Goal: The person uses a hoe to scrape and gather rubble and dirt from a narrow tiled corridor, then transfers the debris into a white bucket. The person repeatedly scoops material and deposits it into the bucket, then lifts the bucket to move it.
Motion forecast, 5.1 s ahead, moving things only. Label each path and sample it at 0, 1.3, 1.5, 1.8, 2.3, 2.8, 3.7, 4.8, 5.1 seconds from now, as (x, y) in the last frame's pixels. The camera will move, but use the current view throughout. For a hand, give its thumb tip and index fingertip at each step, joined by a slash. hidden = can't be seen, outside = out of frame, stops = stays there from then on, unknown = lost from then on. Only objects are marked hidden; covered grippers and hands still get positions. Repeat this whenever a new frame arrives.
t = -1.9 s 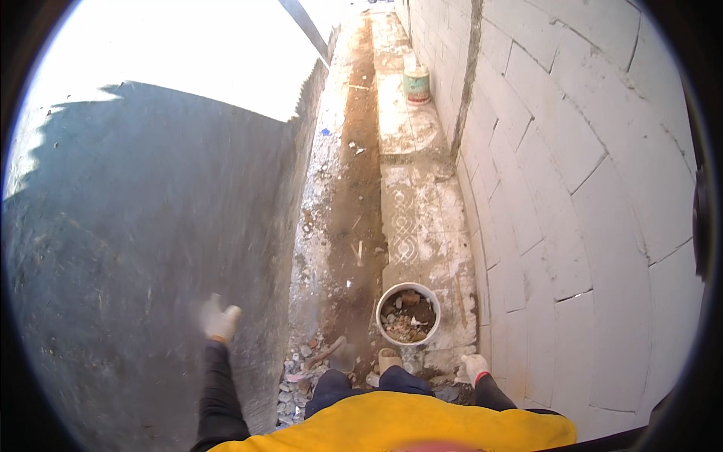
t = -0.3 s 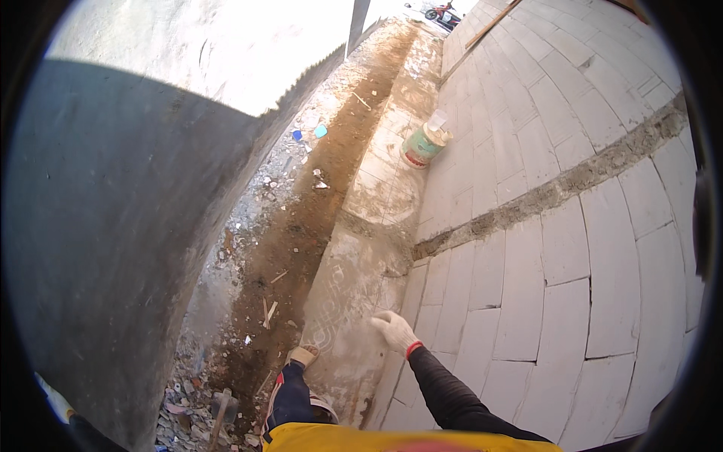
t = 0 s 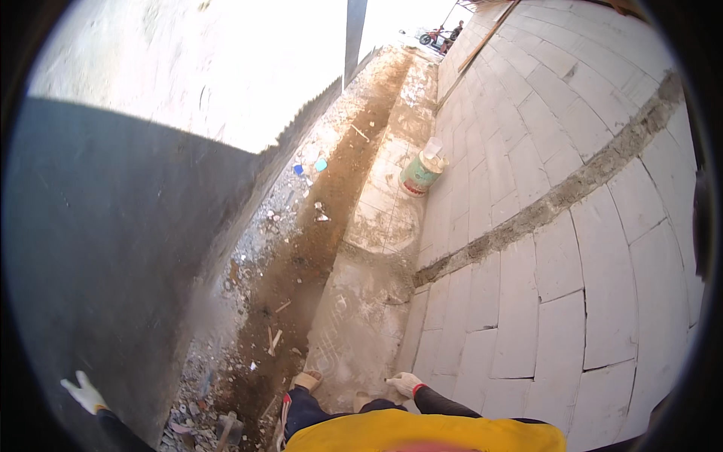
left hand: (90, 369)/(77, 369) (587, 356)/(604, 333) (586, 356)/(606, 330) (565, 362)/(585, 331) outside outside (444, 434)/(434, 430) unknown
right hand: (386, 380)/(390, 381) (411, 320)/(409, 324) (414, 317)/(411, 320) (410, 337)/(409, 336) (420, 332)/(420, 331) (379, 351)/(375, 346) (336, 331)/(334, 327) (354, 336)/(354, 335) (349, 347)/(349, 346)

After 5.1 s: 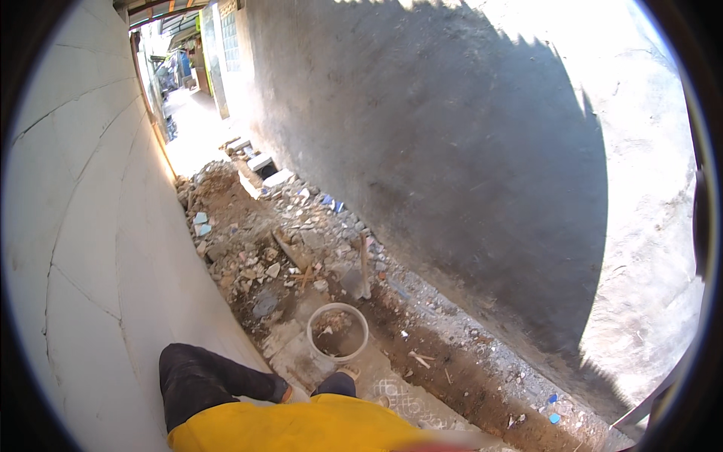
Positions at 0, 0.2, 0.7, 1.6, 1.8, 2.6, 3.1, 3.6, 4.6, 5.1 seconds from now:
right hand: (423, 407)/(421, 409) (429, 389)/(426, 391) (447, 378)/(445, 380) (464, 357)/(462, 361) (464, 353)/(464, 356) (468, 360)/(465, 365) (473, 351)/(468, 360) (477, 354)/(473, 363) (465, 369)/(477, 371) (435, 332)/(444, 331)

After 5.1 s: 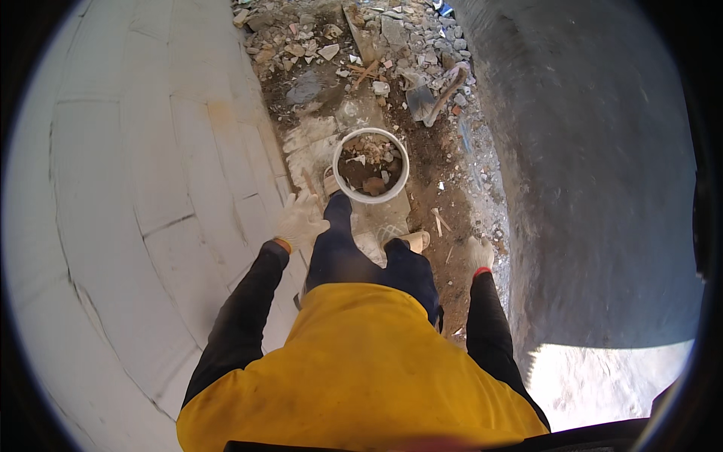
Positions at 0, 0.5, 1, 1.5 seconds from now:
white bucket of rubble: (371, 165) (371, 165) (372, 166) (379, 122)
left hand: (325, 222)/(314, 200) (339, 178)/(332, 170) (336, 182)/(332, 186) (351, 145)/(344, 151)
right hand: (468, 239)/(477, 240) (402, 202)/(413, 202) (401, 200)/(406, 202) (400, 135)/(413, 125)

